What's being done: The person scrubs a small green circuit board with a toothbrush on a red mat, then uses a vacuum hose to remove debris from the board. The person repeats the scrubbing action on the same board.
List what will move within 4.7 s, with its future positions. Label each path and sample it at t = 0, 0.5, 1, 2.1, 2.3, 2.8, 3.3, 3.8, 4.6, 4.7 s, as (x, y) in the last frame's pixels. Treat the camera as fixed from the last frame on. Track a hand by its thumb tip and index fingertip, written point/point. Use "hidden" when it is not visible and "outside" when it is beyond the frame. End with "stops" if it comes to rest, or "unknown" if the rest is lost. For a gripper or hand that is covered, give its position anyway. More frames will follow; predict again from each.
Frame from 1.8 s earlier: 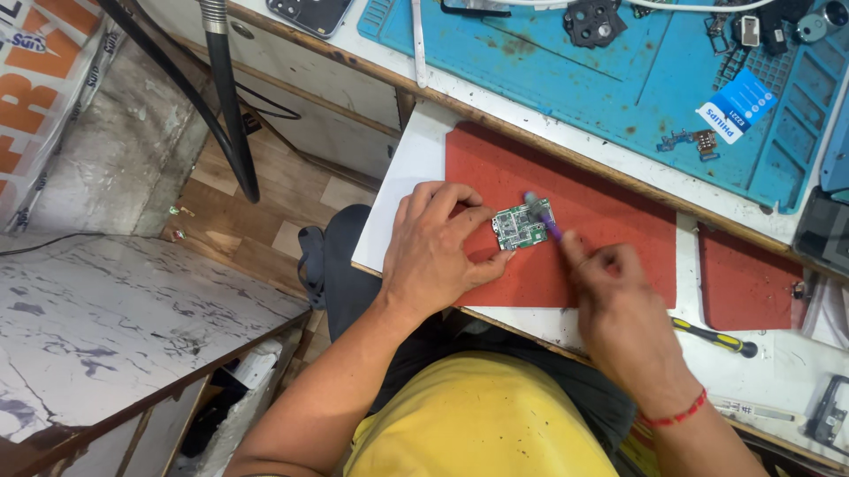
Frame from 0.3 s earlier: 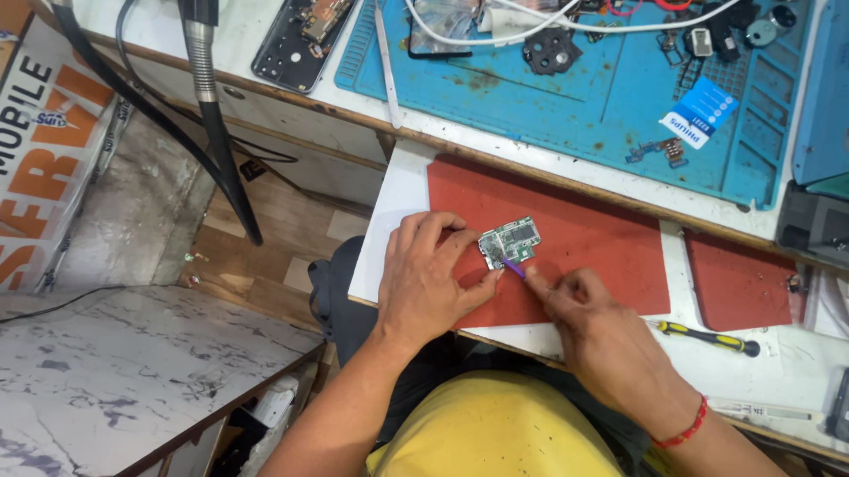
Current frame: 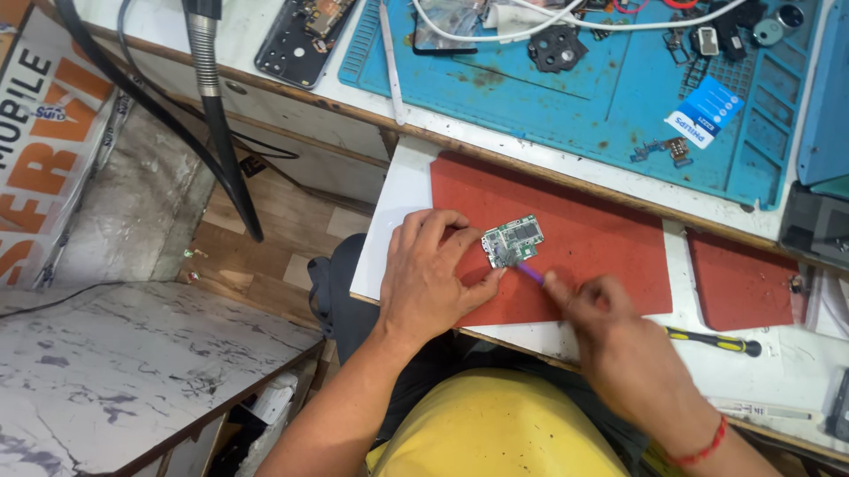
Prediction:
purple and teal toothbrush: (540, 278) (549, 287) (538, 270) (549, 248) (560, 269) (532, 261) (555, 256) (527, 267) (536, 286) (523, 262)
right hand: (577, 326)/(546, 273) (582, 334)/(551, 279) (580, 322)/(545, 267) (590, 305)/(560, 247) (596, 321)/(567, 264) (582, 315)/(544, 260) (589, 307)/(564, 252) (571, 316)/(531, 255) (572, 327)/(543, 274) (566, 309)/(535, 260)

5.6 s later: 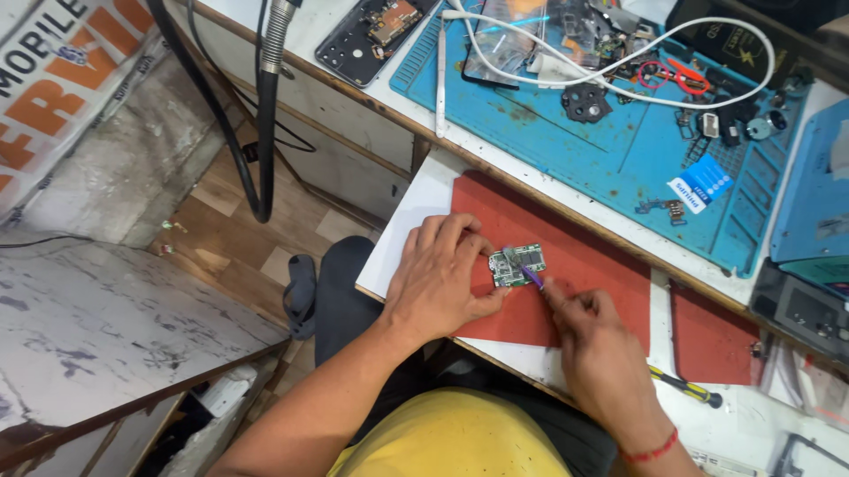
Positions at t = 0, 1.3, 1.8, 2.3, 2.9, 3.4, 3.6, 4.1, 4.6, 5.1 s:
purple and teal toothbrush: (540, 284) (524, 291) (548, 281) (595, 288) (614, 284) (629, 302) stops
black hot air gun with hose: (283, 8) (283, 8) (283, 8) (283, 8) outside (464, 163) (499, 310) (422, 301) (398, 269) (391, 268)
left hand: (502, 293)/(485, 252) (503, 294)/(486, 249) (503, 295)/(486, 247) (487, 280)/(477, 233) outside (410, 194)/(405, 145) (464, 321)/(475, 276) (472, 295)/(479, 276) (452, 254)/(454, 244) (451, 254)/(448, 242)
right hand: (567, 326)/(548, 284) (550, 330)/(533, 288) (570, 323)/(556, 280) (611, 316)/(618, 293) (609, 300)/(625, 284) (613, 313)/(696, 277) (522, 341)/(557, 285) (460, 337)/(488, 284) (537, 290)/(535, 241) (534, 278)/(524, 234)

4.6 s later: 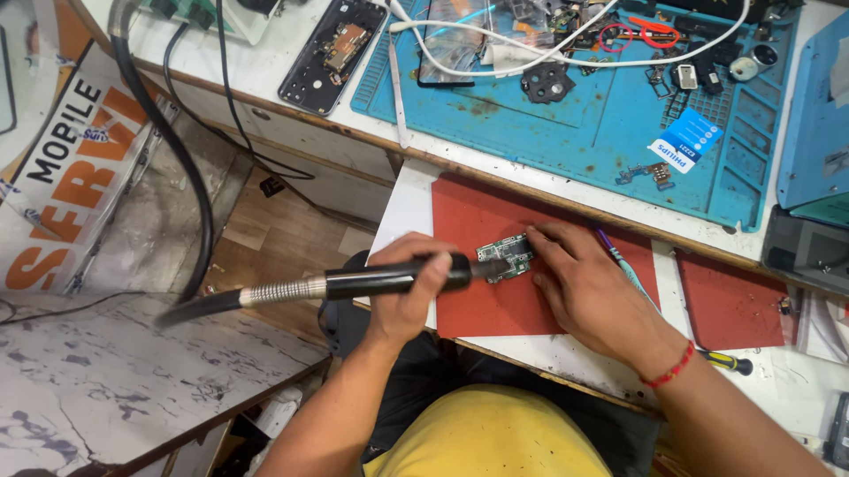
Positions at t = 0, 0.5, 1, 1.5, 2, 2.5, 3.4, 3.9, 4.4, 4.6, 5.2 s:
black hot air gun with hose: (395, 278) (386, 278) (386, 271) (393, 279) (392, 285) (379, 281) (394, 286) (391, 282) (380, 277) (385, 283) (380, 270)
right hand: (539, 279)/(529, 231) (536, 267)/(519, 226) (531, 258)/(518, 226) (533, 261)/(521, 228) (531, 261)/(518, 229) (531, 261)/(517, 228) (530, 261)/(518, 229) (530, 265)/(517, 230) (530, 259)/(516, 225) stops

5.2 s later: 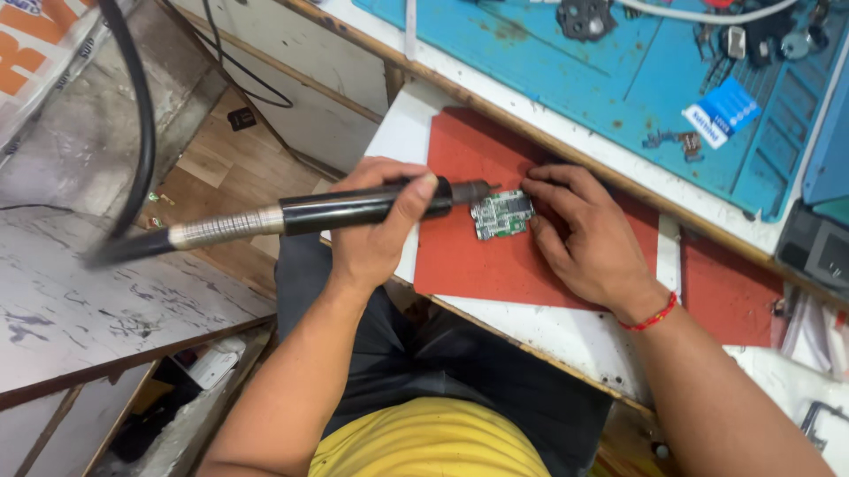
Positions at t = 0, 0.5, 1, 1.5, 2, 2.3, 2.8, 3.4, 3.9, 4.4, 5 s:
small green circuit board: (503, 215) (502, 217) (501, 214) (505, 209) (520, 203) (524, 209) (514, 213) stops
black hot air gun with hose: (363, 207) (379, 213) (384, 221) (366, 221) (360, 216) (358, 207) (361, 220) (370, 228) (367, 220) (366, 209) (373, 224)
left hand: (437, 193)/(431, 182) (450, 203)/(438, 185) (455, 209)/(445, 190) (433, 195)/(424, 182) (429, 192)/(422, 182) (432, 192)/(424, 181) (433, 202)/(426, 187) (440, 213)/(433, 196) (437, 208)/(432, 197) (434, 196)/(427, 186) (436, 203)/(431, 187)
right hand: (536, 221)/(526, 184) (535, 222)/(526, 186) (535, 221)/(526, 186) (537, 219)/(532, 185) (535, 227)/(530, 183) (537, 234)/(532, 184) stops

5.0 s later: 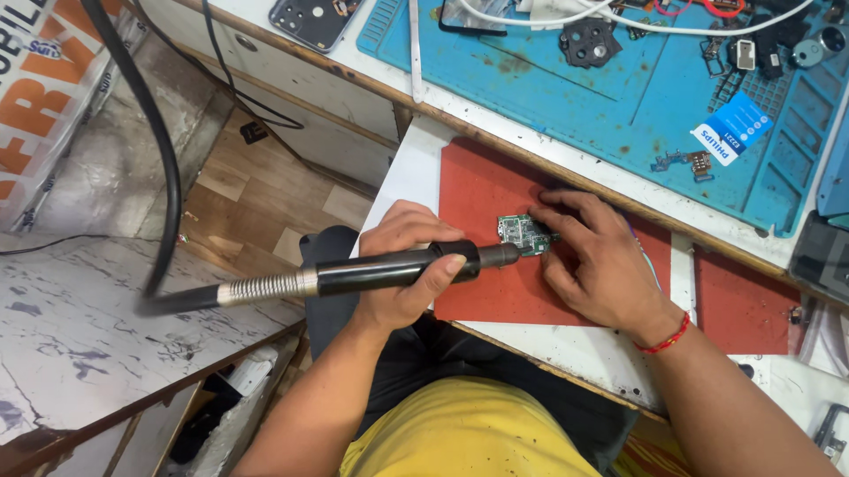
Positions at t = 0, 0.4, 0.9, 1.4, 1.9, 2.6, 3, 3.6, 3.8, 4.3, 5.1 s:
small green circuit board: (527, 235) (527, 234) (527, 237) (527, 235) (528, 237) (524, 237) (514, 246) (511, 246) (511, 247) (515, 240) (530, 244)
black hot air gun with hose: (397, 269) (404, 275) (393, 266) (388, 258) (379, 253) (380, 257) (390, 256) (406, 271) (405, 270) (388, 260) (391, 263)
left hand: (456, 248)/(449, 229) (463, 256)/(455, 233) (453, 248)/(448, 231) (454, 246)/(450, 233) (442, 232)/(436, 222) (442, 239)/(437, 226) (456, 245)/(448, 229) (469, 258)/(459, 232) (467, 259)/(458, 234) (451, 245)/(446, 229) (449, 244)/(445, 233)
right hand: (552, 259)/(536, 211) (554, 260)/(536, 210) (553, 260)/(535, 212) (553, 259)/(535, 211) (554, 259)/(536, 211) (549, 256)/(546, 206) (546, 254)/(537, 213) (544, 251)/(532, 214) (542, 254)/(533, 215) (545, 254)/(542, 214) (537, 273)/(531, 221)

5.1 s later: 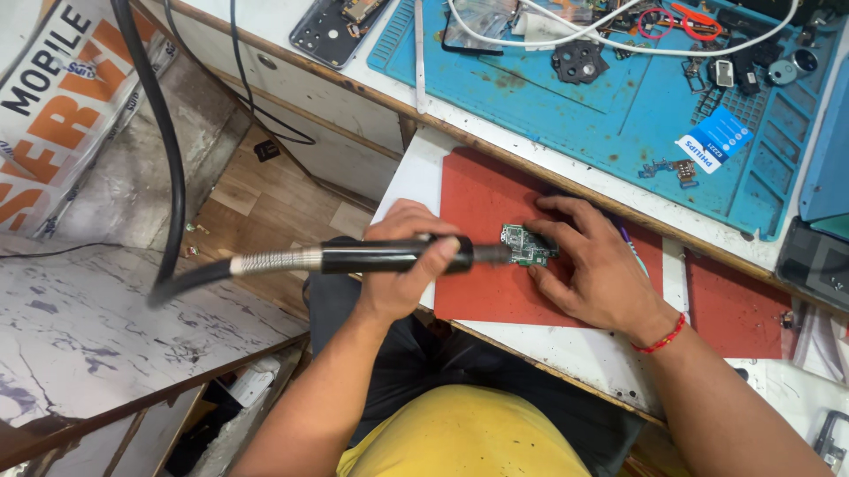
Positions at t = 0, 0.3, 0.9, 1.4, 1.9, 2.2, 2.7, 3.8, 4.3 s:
black hot air gun with hose: (397, 256) (399, 263) (378, 254) (387, 264) (389, 269) (373, 254) stops

